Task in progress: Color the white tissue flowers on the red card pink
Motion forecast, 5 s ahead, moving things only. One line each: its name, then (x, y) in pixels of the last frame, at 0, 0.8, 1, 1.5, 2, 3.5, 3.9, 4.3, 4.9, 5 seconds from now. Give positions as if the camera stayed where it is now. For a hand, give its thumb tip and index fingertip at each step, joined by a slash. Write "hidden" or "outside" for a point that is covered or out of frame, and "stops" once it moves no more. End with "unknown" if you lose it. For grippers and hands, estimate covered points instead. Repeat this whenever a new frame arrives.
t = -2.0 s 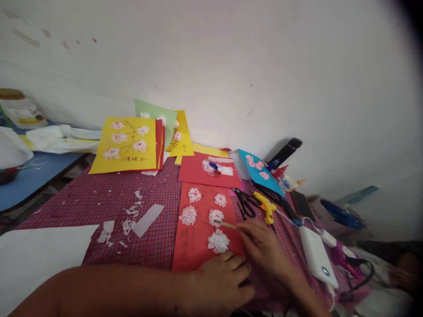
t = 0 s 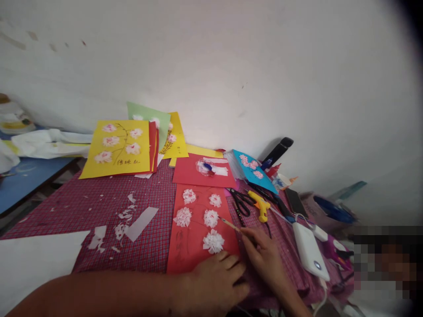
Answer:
right hand: (244, 236)/(239, 233) (240, 230)/(235, 227) (242, 229)/(236, 226) (242, 227)/(236, 224) (245, 232)/(239, 229) (241, 236)/(234, 234) (243, 237)/(237, 235) stops

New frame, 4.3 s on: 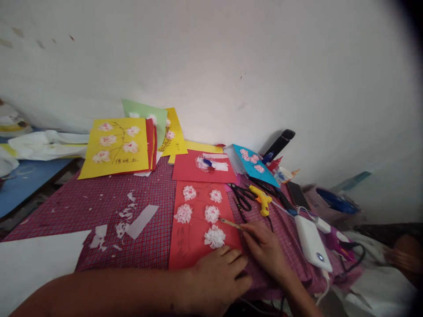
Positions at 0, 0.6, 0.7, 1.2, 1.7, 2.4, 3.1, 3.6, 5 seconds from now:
thin wooden paintbrush: (233, 225) (236, 224) (234, 224) (231, 225) (233, 227) (231, 221) (228, 222) (227, 215) (224, 171)
left hand: (239, 302)/(245, 279) (238, 303)/(245, 279) (237, 304)/(245, 280) (238, 303)/(245, 280) (237, 303)/(245, 279) (236, 304)/(244, 280) (237, 305)/(247, 280) (238, 302)/(247, 279) (243, 286)/(248, 277)
right hand: (247, 232)/(241, 230) (248, 233)/(242, 230) (247, 232)/(241, 230) (245, 233)/(239, 231) (246, 234)/(240, 231) (245, 231)/(238, 228) (240, 229)/(233, 226) (239, 222)/(233, 220) (229, 175)/(225, 174)

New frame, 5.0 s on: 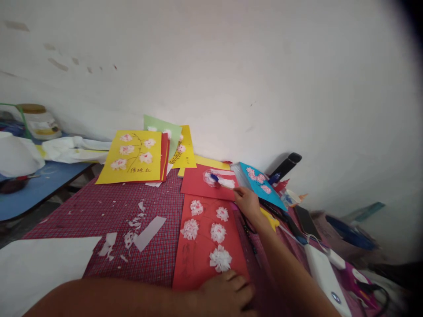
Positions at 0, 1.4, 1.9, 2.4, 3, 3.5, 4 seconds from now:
thin wooden paintbrush: (232, 188) (236, 236) (236, 241) (240, 241) (238, 238) (244, 215) (230, 188)
left hand: outside/(254, 311) outside/(253, 314) outside/(255, 314) outside/(254, 312) outside/(253, 313) outside/(252, 308) (251, 316)/(250, 289)
right hand: (237, 192)/(232, 192) (251, 246)/(243, 242) (249, 250)/(240, 246) (254, 251)/(246, 248) (253, 250)/(246, 246) (254, 222)/(249, 220) (235, 193)/(230, 190)

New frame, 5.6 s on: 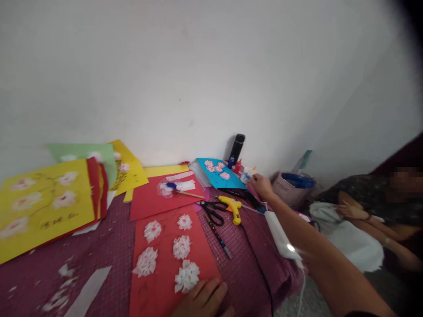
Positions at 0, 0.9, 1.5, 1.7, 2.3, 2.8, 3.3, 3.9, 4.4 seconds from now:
small clear plastic cup: (246, 179) (191, 187) (183, 187) (181, 187) (180, 187) (179, 187) (179, 187) (179, 187) (185, 183)
left hand: (224, 314)/(233, 304) outside/(228, 294) (237, 315)/(229, 294) (235, 310)/(229, 294) (231, 306)/(227, 292) (233, 308)/(227, 291) (233, 307)/(227, 291) (232, 307)/(227, 294) (237, 316)/(229, 295)
right hand: (250, 179)/(251, 180) (200, 186)/(204, 188) (190, 185)/(195, 186) (190, 185)/(194, 186) (189, 187)/(191, 186) (189, 187)/(190, 187) (190, 186)/(190, 187) (191, 188)/(191, 188) (188, 181)/(194, 182)

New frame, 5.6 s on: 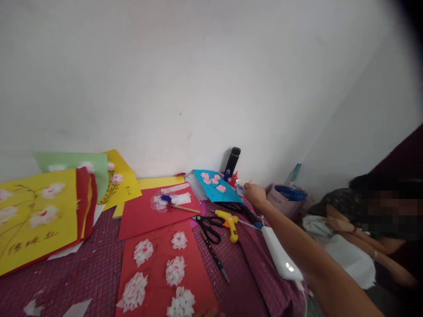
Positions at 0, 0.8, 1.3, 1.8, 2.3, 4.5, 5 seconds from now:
thin wooden paintbrush: (186, 209) (186, 209) (184, 208) (183, 209) (184, 217) (177, 212) (180, 213)
right hand: (244, 187)/(246, 190) (242, 190)/(244, 190) (192, 211)/(193, 212) (187, 210)/(188, 212) (190, 226)/(187, 229) (176, 216)/(177, 212) (182, 219)/(181, 216)

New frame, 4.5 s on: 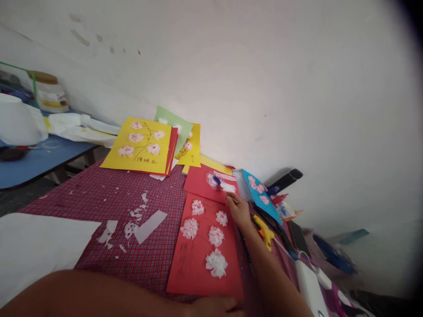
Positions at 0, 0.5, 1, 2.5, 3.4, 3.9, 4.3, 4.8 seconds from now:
thin wooden paintbrush: (227, 195) (229, 196) (228, 198) (231, 278) (231, 292) (234, 287) (236, 296) (238, 296)
right hand: (228, 196)/(226, 194) (231, 202)/(228, 199) (231, 202)/(229, 200) (240, 295)/(233, 286) (240, 306)/(231, 301) (245, 305)/(237, 298) (250, 315)/(240, 309) (250, 313)/(242, 310)

